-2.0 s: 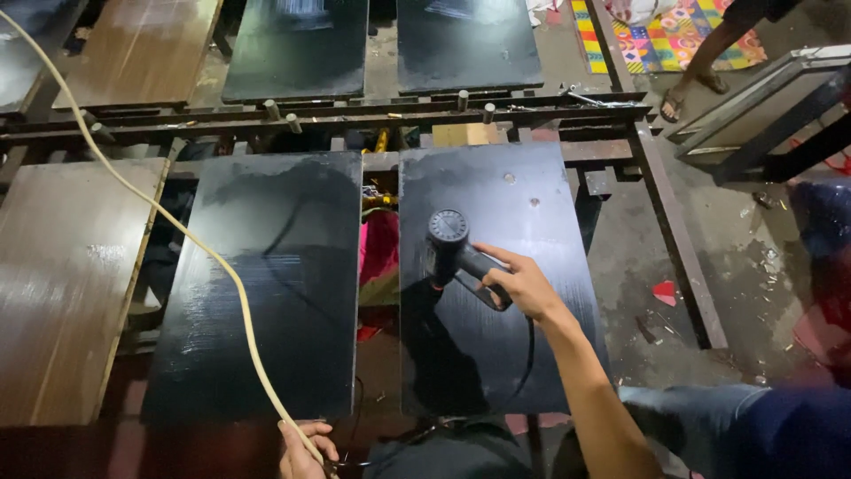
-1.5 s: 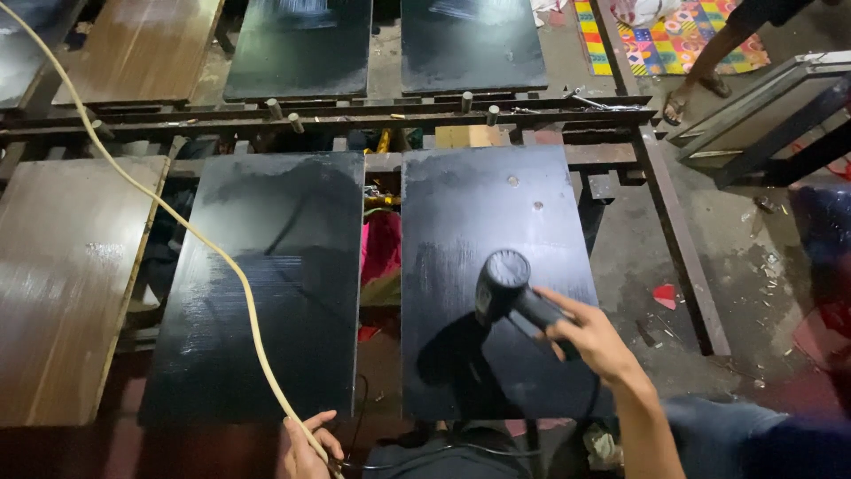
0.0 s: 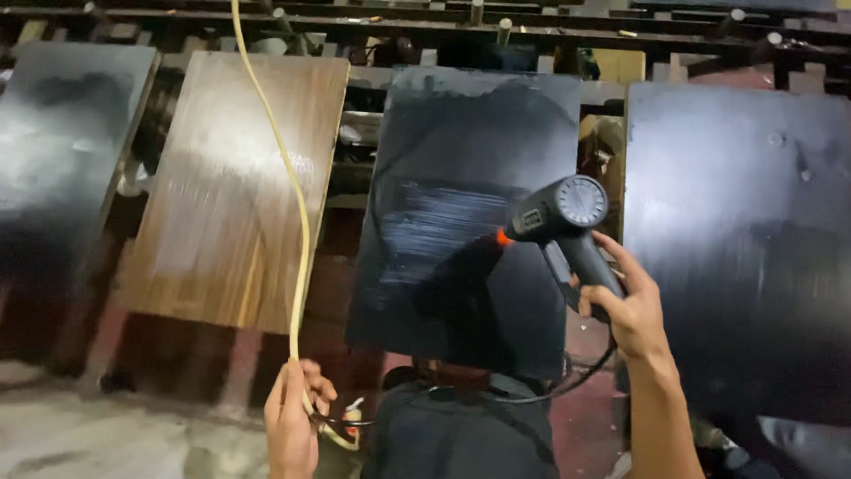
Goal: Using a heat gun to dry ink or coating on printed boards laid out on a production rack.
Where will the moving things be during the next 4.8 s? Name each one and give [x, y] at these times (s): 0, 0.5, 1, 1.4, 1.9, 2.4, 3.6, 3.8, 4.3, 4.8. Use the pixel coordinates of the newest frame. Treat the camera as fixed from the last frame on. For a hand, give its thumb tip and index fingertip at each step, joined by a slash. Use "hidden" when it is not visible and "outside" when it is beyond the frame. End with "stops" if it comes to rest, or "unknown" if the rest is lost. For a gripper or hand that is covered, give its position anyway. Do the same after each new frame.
black heat gun: [565, 226] [489, 186] [488, 178] [516, 178] [444, 181] [404, 197] [388, 204] [390, 202] [399, 210] [386, 275]
yellow extension cord: [300, 206] [275, 173] [270, 171] [260, 170] [258, 177] [233, 186] [240, 192] [247, 192] [243, 182] [238, 174]
left hand: [290, 363]/[318, 363] [255, 324]/[271, 365] [245, 317]/[256, 356] [243, 311]/[265, 338] [234, 327]/[252, 363] [226, 335]/[248, 363] [232, 338]/[248, 367] [234, 339]/[253, 365] [236, 338]/[252, 367] [241, 336]/[256, 366]
right hand: [590, 293]/[593, 234] [499, 241]/[511, 192] [496, 235]/[510, 187] [520, 234]/[540, 188] [460, 234]/[471, 186] [428, 247]/[429, 198] [412, 255]/[413, 206] [416, 255]/[416, 205] [421, 263]/[425, 212] [425, 322]/[411, 275]

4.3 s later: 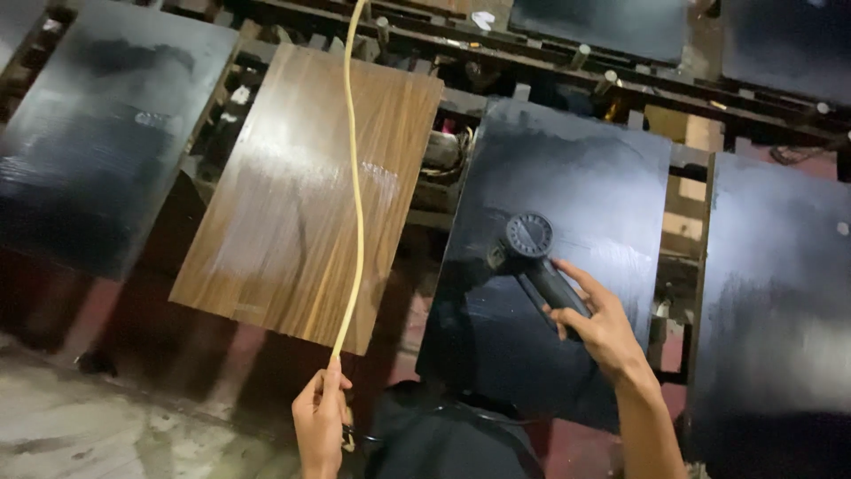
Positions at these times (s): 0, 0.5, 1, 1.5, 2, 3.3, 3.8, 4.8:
black heat gun: [528, 254] [495, 315] [515, 314] [528, 309] [588, 293] [574, 260] [578, 255] [563, 220]
yellow extension cord: [358, 197] [355, 189] [365, 210] [367, 224] [372, 225] [360, 211] stops
left hand: [331, 361]/[345, 394] [337, 359]/[350, 394] [341, 364]/[353, 402] [345, 374]/[358, 409] [345, 374]/[360, 408] [336, 370]/[359, 399] stops
right hand: [553, 314]/[550, 259] [541, 373]/[520, 318] [557, 377]/[545, 317] [562, 376]/[558, 313] [612, 359]/[614, 303] [593, 324]/[597, 270] [595, 319]/[601, 266] [573, 277]/[582, 230]

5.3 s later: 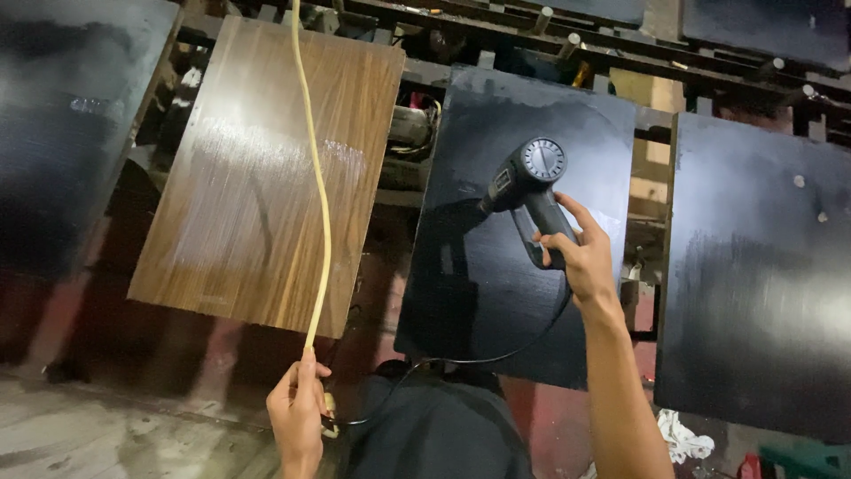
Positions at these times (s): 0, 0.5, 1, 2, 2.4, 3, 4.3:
black heat gun: [533, 184] [508, 155] [600, 184] [321, 158] [303, 192] [322, 136] [321, 100]
yellow extension cord: [322, 189] [308, 189] [333, 180] [105, 120] [133, 121] [139, 114] [140, 101]
left hand: [307, 353]/[330, 382] [297, 362]/[324, 385] [315, 347]/[337, 372] [38, 281]/[46, 318] [48, 262]/[53, 295] [55, 269]/[55, 303] [55, 259]/[59, 290]
right hand: [547, 238]/[556, 191] [523, 212]/[531, 167] [604, 240]/[617, 197] [316, 230]/[344, 172] [294, 268]/[323, 207] [308, 199]/[341, 152] [310, 168]/[345, 118]

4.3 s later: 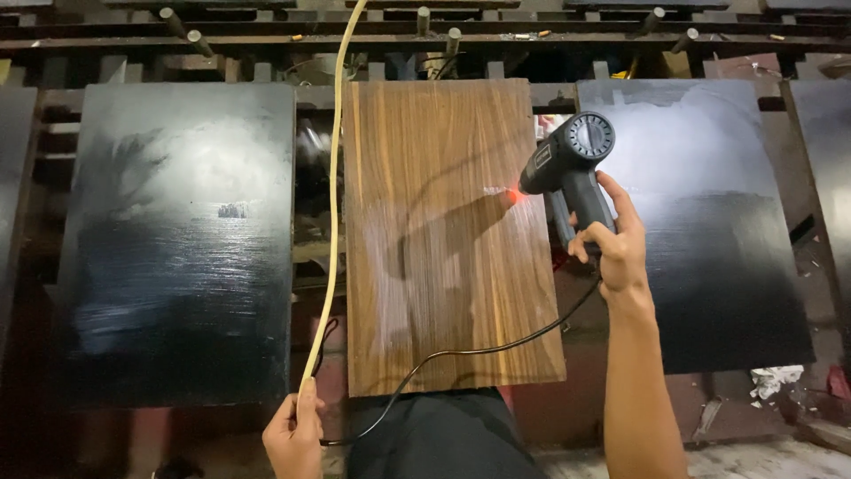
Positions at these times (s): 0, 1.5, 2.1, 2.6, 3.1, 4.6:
black heat gun: [573, 162] [404, 190] [443, 187] [378, 202] [485, 205] [388, 223]
yellow extension cord: [334, 200] [313, 227] [306, 226] [304, 230] [318, 228] [294, 191]
left hand: [312, 382]/[327, 413] [286, 411]/[305, 433] [280, 409]/[299, 435] [277, 416]/[298, 439] [287, 403]/[305, 424] [274, 421]/[290, 452]
right hand: [587, 233]/[595, 174] [448, 257]/[434, 194] [473, 257]/[463, 191] [428, 268]/[411, 203] [514, 275]/[510, 212] [431, 285]/[417, 222]

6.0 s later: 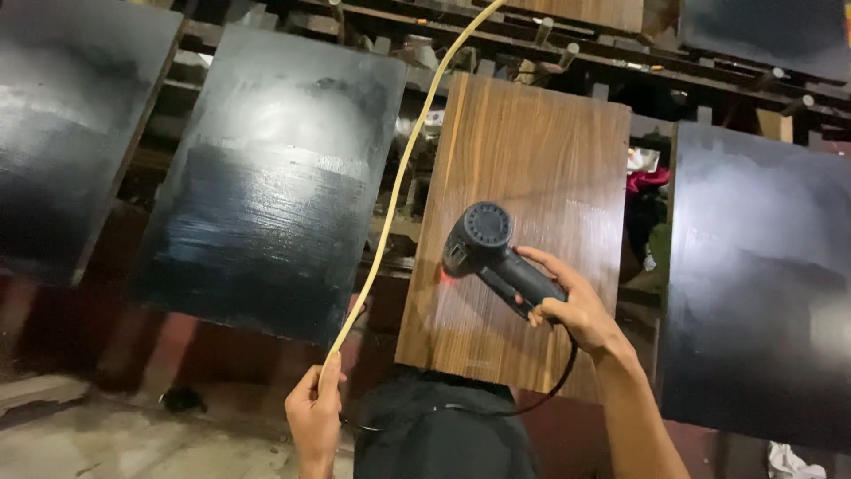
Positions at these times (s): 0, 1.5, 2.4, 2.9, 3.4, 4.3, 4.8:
black heat gun: [485, 247] [505, 368] [643, 371] [626, 355] [604, 340] [498, 309] [471, 303]
yellow extension cord: [399, 180] [414, 231] [451, 242] [434, 208] [414, 186] [376, 144] [382, 126]
left hand: [333, 356]/[343, 388] [356, 434]/[365, 468] [389, 430]/[400, 469] [371, 418]/[379, 446] unknown
right hand: [538, 312]/[514, 251] [561, 453]/[531, 366] [678, 461]/[673, 382] [642, 446]/[660, 367] [608, 435]/[612, 350] [518, 396]/[525, 314] [503, 387]/[508, 313]

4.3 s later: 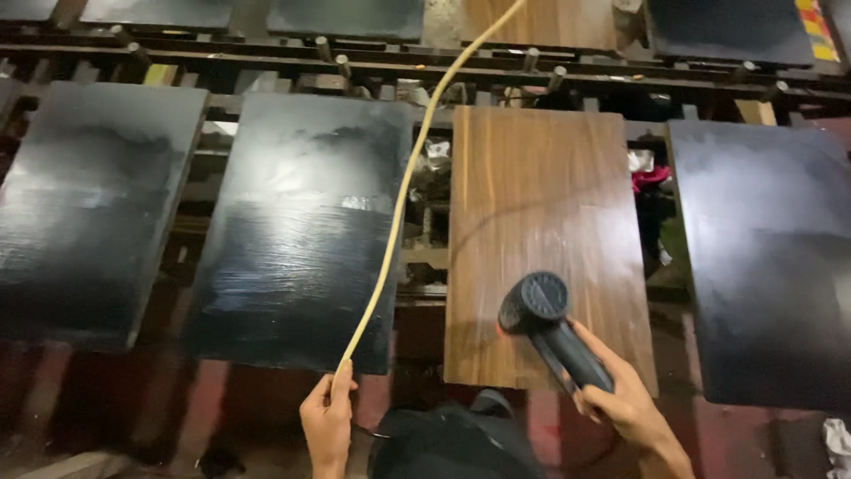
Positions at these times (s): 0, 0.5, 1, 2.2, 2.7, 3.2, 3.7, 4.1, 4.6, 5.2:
black heat gun: [543, 315] [515, 314] [523, 301] [564, 330] [611, 324] [576, 324] [574, 294] [563, 287] [535, 279] [531, 218]
yellow extension cord: [406, 180] [409, 163] [394, 204] [412, 215] [419, 217] [415, 217] [399, 220] stops
left hand: [344, 366]/[354, 392] [341, 348]/[350, 376] [333, 348]/[341, 378] [350, 350]/[358, 380] [356, 350]/[363, 380] [352, 354]/[358, 384] [338, 359]/[346, 389] [333, 359]/[340, 388] stops
right hand: [579, 395]/[569, 317] [561, 389]/[551, 318] [560, 389]/[553, 316] [597, 413]/[594, 337] [616, 413]/[635, 343] [603, 407]/[614, 334] [580, 380]/[596, 313] [576, 368]/[589, 301] [563, 349]/[569, 283] [546, 278]/[558, 226]

